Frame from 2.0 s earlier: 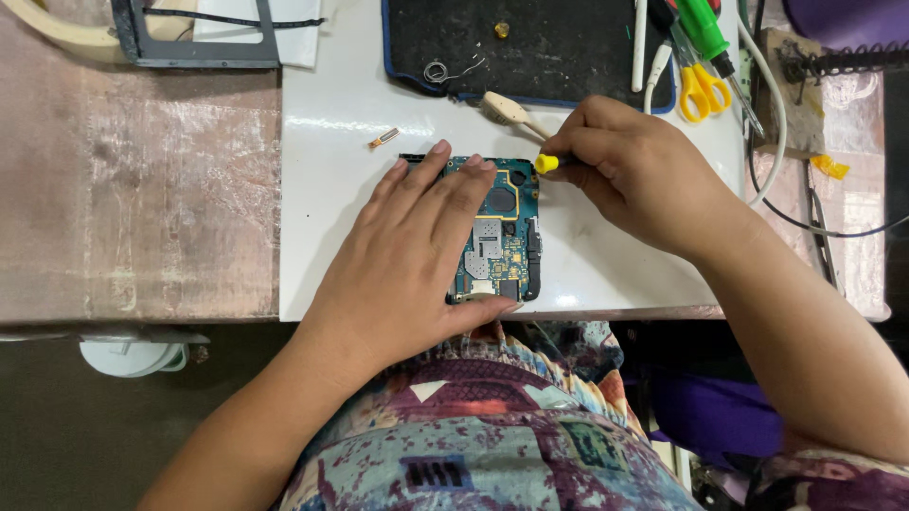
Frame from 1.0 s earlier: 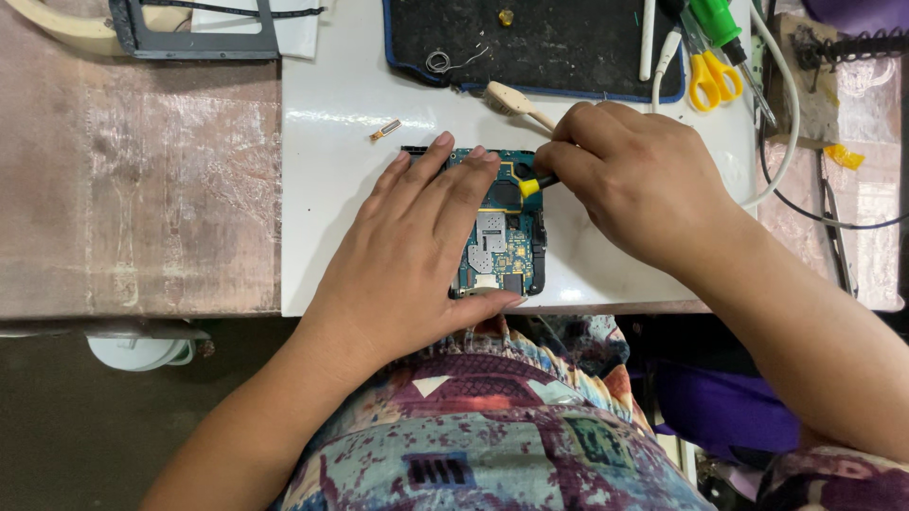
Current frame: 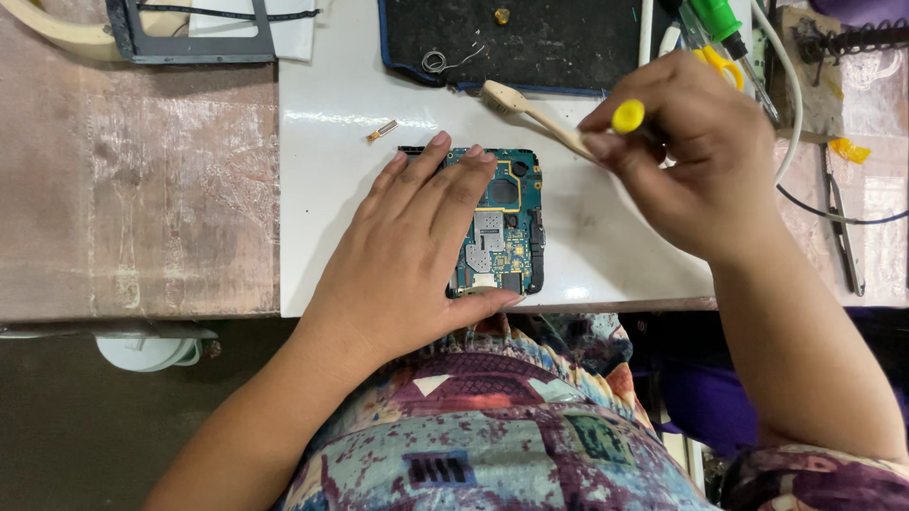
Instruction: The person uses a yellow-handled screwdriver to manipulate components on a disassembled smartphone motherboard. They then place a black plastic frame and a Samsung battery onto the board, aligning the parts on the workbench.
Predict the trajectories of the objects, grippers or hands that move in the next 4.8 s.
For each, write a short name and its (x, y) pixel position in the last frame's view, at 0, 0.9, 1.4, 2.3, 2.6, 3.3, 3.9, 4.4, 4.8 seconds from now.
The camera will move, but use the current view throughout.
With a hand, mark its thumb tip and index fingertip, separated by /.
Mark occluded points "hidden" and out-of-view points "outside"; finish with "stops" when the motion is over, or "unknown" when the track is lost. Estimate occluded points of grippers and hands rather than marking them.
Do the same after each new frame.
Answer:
yellow-capped black screwdriver: (636, 122) (566, 165) (562, 167) (557, 170) (556, 173) (584, 166) (579, 180) (572, 190) (577, 187)
smartphone motherboard in black housing: (487, 223) (486, 224) (481, 224) (472, 227) (470, 227) (475, 223) (484, 256) (487, 282) (482, 289)
left hand: (514, 301)/(480, 162) (516, 304)/(481, 160) (515, 305)/(478, 160) (507, 300)/(474, 157) (506, 301)/(473, 156) (507, 304)/(473, 158) (469, 254)/(479, 166) (451, 254)/(477, 170) (445, 251)/(479, 175)
right hand: (605, 139)/(601, 132) (570, 174)/(549, 156) (572, 178)/(556, 159) (574, 171)/(545, 160) (572, 169)/(543, 158) (592, 169)/(559, 147) (579, 185)/(563, 171) (577, 194)/(561, 178) (582, 194)/(562, 179)

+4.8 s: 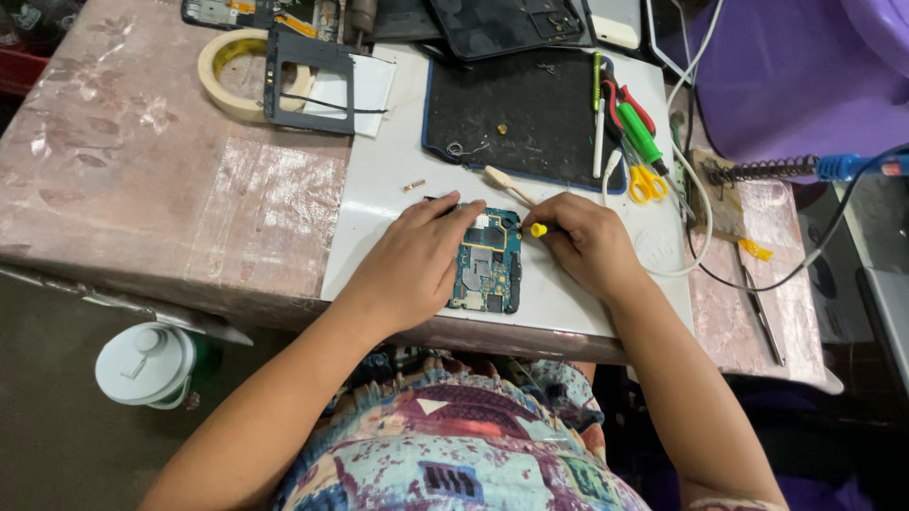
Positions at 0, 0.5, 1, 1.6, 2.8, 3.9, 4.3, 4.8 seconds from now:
yellow-capped black screwdriver: (543, 230) (543, 230) (532, 227) (561, 218) (552, 184) (583, 198) (580, 202) (566, 214)
smartphone motherboard in black housing: (476, 258) (472, 262) (473, 258) (478, 248) (471, 230) stops
left hand: (449, 256)/(477, 202) (444, 253)/(473, 201) (447, 253)/(474, 199) (468, 240)/(486, 201) (520, 159)/(519, 161) (531, 169)/(533, 175) (522, 183)/(526, 186) (516, 192)/(518, 194)
right hand: (547, 238)/(532, 222) (546, 236)/(532, 221) (535, 230)/(525, 217) (549, 222)/(545, 201) (563, 179)/(543, 152) (547, 190)/(545, 177) (548, 193)/(545, 185) (547, 202)/(539, 189)

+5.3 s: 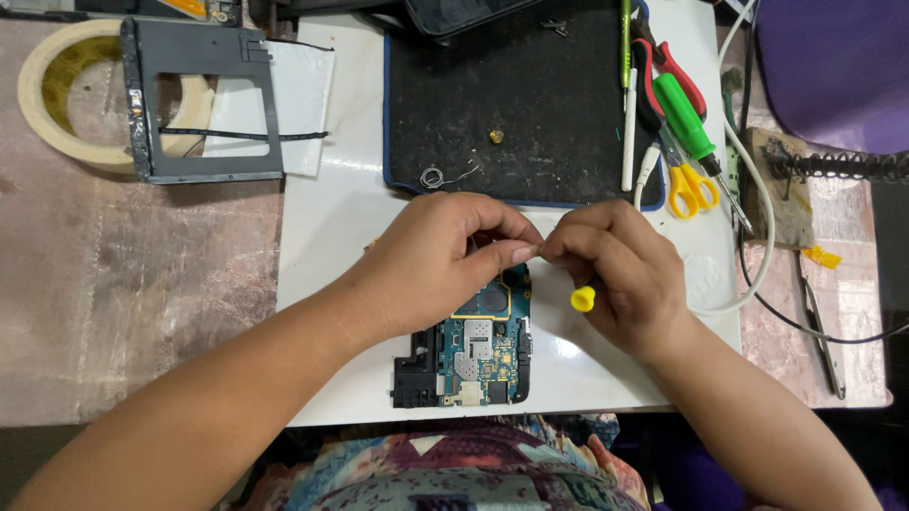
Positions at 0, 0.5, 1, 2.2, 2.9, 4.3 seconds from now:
yellow-capped black screwdriver: (587, 292) (610, 285) (605, 298) (554, 311) (621, 250) (551, 271)
left hand: (528, 254)/(531, 244) (533, 254)/(539, 246) (532, 255)/(538, 252) (491, 288)/(501, 265) (488, 289)/(498, 269) (488, 291)/(505, 276)
right hand: (569, 255)/(555, 243) (577, 244)/(564, 243) (580, 248)/(563, 244) (556, 295)/(530, 279) (604, 255)/(592, 232) (549, 303)/(574, 249)

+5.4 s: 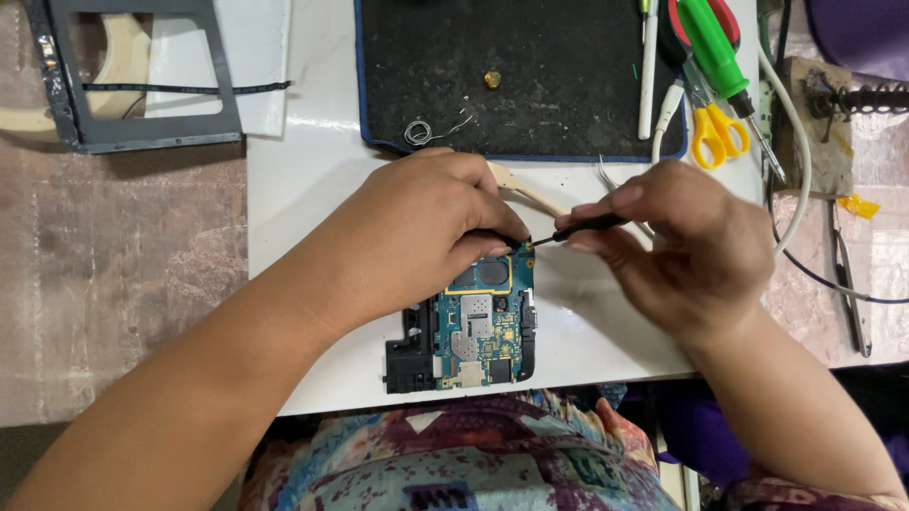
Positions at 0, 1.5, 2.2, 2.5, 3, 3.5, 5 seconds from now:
yellow-capped black screwdriver: (599, 223) (592, 238) (535, 88) (511, 93) (616, 106) (625, 250) (600, 289)
smartphone motherboard in black housing: (467, 308) (470, 314) (478, 322) (480, 323) (477, 320) (463, 315) (458, 313)
left hand: (501, 254)/(518, 237) (504, 258)/(525, 238) (519, 267)/(535, 243) (518, 268)/(535, 242) (513, 267)/(532, 241) (501, 260)/(519, 231) (496, 258)/(515, 224)
right hand: (584, 233)/(624, 191) (565, 251)/(608, 202) (502, 100)/(493, 82) (514, 108)/(501, 78) (583, 106)/(592, 87) (568, 239)/(565, 231) (546, 276)/(534, 257)

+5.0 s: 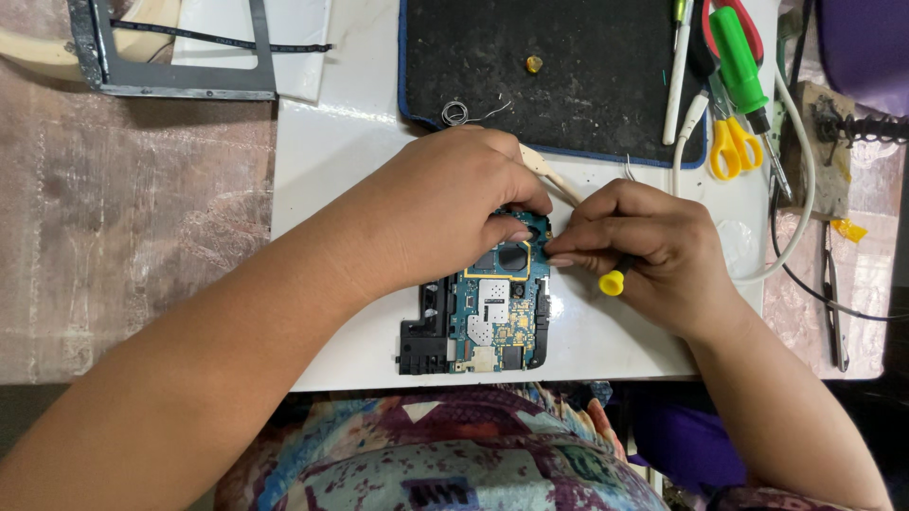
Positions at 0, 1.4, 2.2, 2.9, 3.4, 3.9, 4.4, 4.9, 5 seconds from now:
yellow-capped black screwdriver: (618, 275) (615, 278) (605, 279) (582, 314) (735, 214) (670, 230) (657, 233) (624, 258) (621, 256)
right hand: (564, 261)/(556, 242) (606, 270)/(579, 253) (613, 260)/(572, 243) (592, 271)/(565, 252) (742, 237)/(670, 204) (632, 248)/(644, 204) (617, 247)/(629, 211) (579, 291)/(675, 227) (578, 301)/(645, 240)

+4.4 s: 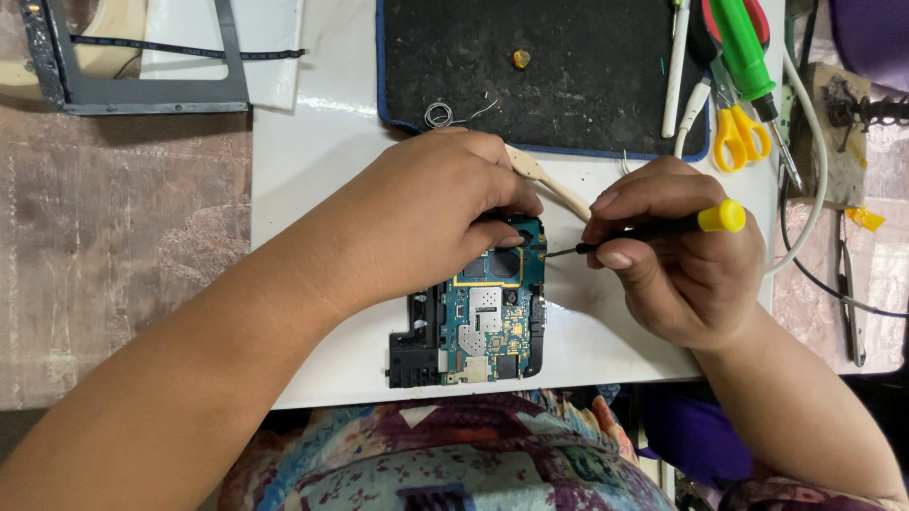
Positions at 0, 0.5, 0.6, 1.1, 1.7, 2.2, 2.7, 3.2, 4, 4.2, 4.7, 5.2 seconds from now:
yellow-capped black screwdriver: (650, 231) (614, 260) (611, 257) (616, 255) (614, 260) (609, 261) (602, 254) (740, 196) (587, 384) (593, 385) (618, 383) (618, 252)
smartphone motherboard in black housing: (472, 301) (470, 297) (469, 297) (473, 296) (472, 300) (469, 300) (468, 302) (470, 300) (475, 289) (480, 294) (488, 298) (494, 306)
left hand: (513, 242)/(528, 208) (511, 239)/(524, 205) (512, 239)/(525, 205) (512, 240)/(529, 206) (511, 244)/(525, 211) (510, 243)/(527, 212) (511, 245)/(525, 214) (508, 245)/(527, 211) (512, 221)/(528, 203) (511, 208)/(527, 198) (529, 170)/(537, 161) (539, 109)/(549, 78)
right hand: (607, 247)/(621, 207) (568, 292)/(668, 228) (566, 303)/(635, 242) (571, 293)/(625, 252) (592, 282)/(635, 238) (593, 310)/(642, 252) (603, 257)/(633, 243) (707, 206)/(843, 110) (542, 370)/(539, 342) (575, 376)/(551, 337) (570, 358)/(577, 324) (610, 256)/(590, 192)

